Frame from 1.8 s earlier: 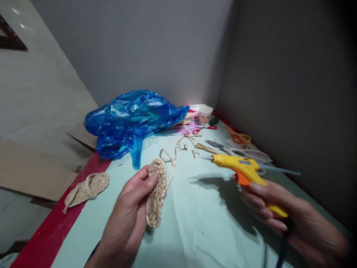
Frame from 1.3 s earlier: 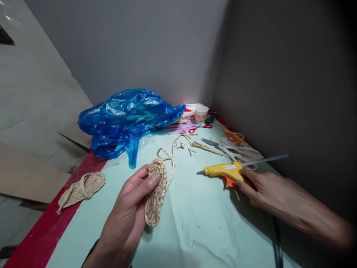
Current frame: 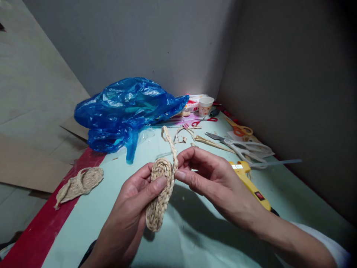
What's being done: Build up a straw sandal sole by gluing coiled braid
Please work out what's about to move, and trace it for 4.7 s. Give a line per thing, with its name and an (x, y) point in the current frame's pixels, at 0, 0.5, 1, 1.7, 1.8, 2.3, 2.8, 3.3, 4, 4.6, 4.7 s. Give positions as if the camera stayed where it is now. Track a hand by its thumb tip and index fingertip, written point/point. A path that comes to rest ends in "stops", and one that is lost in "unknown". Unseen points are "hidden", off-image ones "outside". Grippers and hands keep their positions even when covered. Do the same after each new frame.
coiled straw sole with loose braid tail: (160, 194) (161, 195) (165, 196) (168, 193) (165, 187) (168, 186) (169, 186) (177, 165) (174, 162) (177, 153) (175, 158)
left hand: (171, 170)/(170, 158) (172, 174)/(172, 159) (189, 189)/(183, 167) (188, 187)/(184, 171) (186, 183)/(182, 175) (182, 183)/(181, 187) (185, 184)/(181, 184) unknown
right hand: (174, 170)/(177, 172) (174, 169)/(178, 170) (175, 181)/(179, 169) (181, 182)/(178, 171) (179, 178)/(176, 167) (176, 178)/(176, 178) (173, 184)/(180, 180) (193, 150)/(193, 152) (183, 168)/(188, 158) (189, 155)/(192, 147) (185, 159)/(188, 149)

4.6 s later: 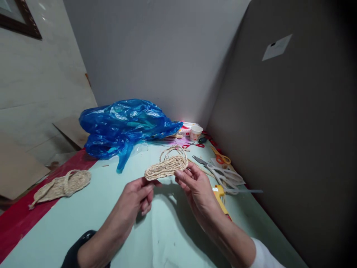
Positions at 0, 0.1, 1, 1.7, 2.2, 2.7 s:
coiled straw sole with loose braid tail: (166, 167) (163, 171) (139, 175) (144, 176) (145, 176) (139, 174)
left hand: (159, 183)/(159, 186) (167, 187)/(167, 195) (157, 178)/(153, 178) (155, 184)/(152, 184) (157, 185)/(153, 185) (161, 183)/(159, 187)
right hand: (174, 169)/(178, 164) (171, 172)/(175, 166) (164, 180)/(166, 177) (163, 184)/(167, 182) (162, 182)/(168, 182) (189, 193)/(185, 189)

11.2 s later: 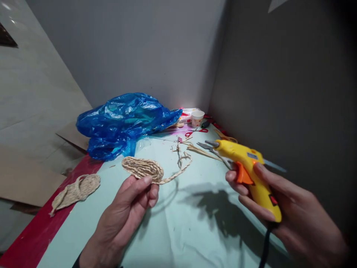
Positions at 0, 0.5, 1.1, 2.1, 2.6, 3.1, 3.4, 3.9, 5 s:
coiled straw sole with loose braid tail: (143, 169) (127, 166) (133, 169) (144, 172) (145, 173) (147, 174) (148, 174) (153, 177) (156, 178)
yellow hot glue gun: (249, 165) (226, 178) hidden hidden hidden (224, 179) stops
left hand: (151, 177)/(145, 180) (138, 173)/(137, 168) (147, 173)/(142, 178) (161, 179)/(163, 186) (161, 179)/(162, 184) (164, 182)/(167, 193) (166, 183)/(166, 193) (170, 187)/(169, 197) (167, 184)/(165, 189)
right hand: (251, 166)/(233, 175) (220, 185)/(233, 195) (169, 157)/(173, 165) (169, 167)/(172, 174) (171, 167)/(177, 175) (168, 168)/(175, 177) (169, 172)/(174, 170) (173, 174)/(177, 175) (172, 172)/(177, 173)

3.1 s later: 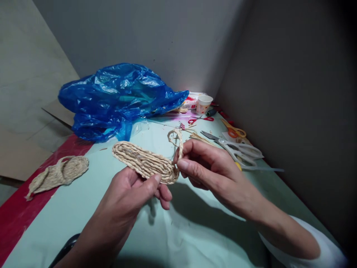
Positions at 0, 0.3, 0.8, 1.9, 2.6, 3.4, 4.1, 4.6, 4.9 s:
coiled straw sole with loose braid tail: (145, 162) (147, 163) (153, 167) (157, 168) (142, 160) (138, 162) (148, 165) (148, 169) (132, 159)
left hand: (165, 174)/(169, 187) (169, 175)/(168, 187) (174, 181)/(172, 192) (170, 176)/(167, 183) (171, 165)/(166, 163) (167, 169)/(159, 171) (171, 173)/(166, 182) (170, 176)/(167, 173) (156, 168)/(151, 165)
right hand: (175, 158)/(181, 169) (175, 162)/(180, 160) (181, 166)/(184, 168) (179, 163)/(184, 164) (171, 159)/(167, 149) (177, 161)/(161, 149) (165, 182)/(166, 200) (167, 198)/(164, 200) (190, 145)/(184, 144)

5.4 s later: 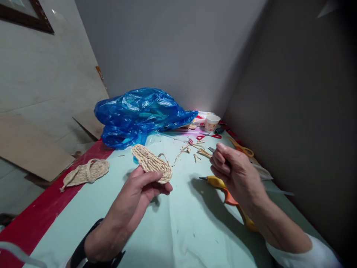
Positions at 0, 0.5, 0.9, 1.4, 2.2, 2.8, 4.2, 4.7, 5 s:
coiled straw sole with loose braid tail: (152, 163) (170, 166) (173, 168) (166, 166) (138, 168) (159, 188) (170, 194) (166, 192) (174, 182)
left hand: (164, 171)/(159, 173) (178, 175)/(176, 168) (180, 183)/(177, 171) (176, 173)/(176, 166) (143, 177)/(142, 171) (156, 196)/(159, 181) (166, 164)/(170, 169) (157, 159)/(169, 159) (134, 153)/(140, 148)
right hand: (211, 147)/(221, 167) (176, 179)/(177, 184) (175, 181)/(176, 184) (174, 181)/(171, 187) (202, 152)/(208, 172) (195, 159)/(187, 153) (167, 193)/(174, 201) (169, 190)/(170, 200) (177, 175)/(182, 188)

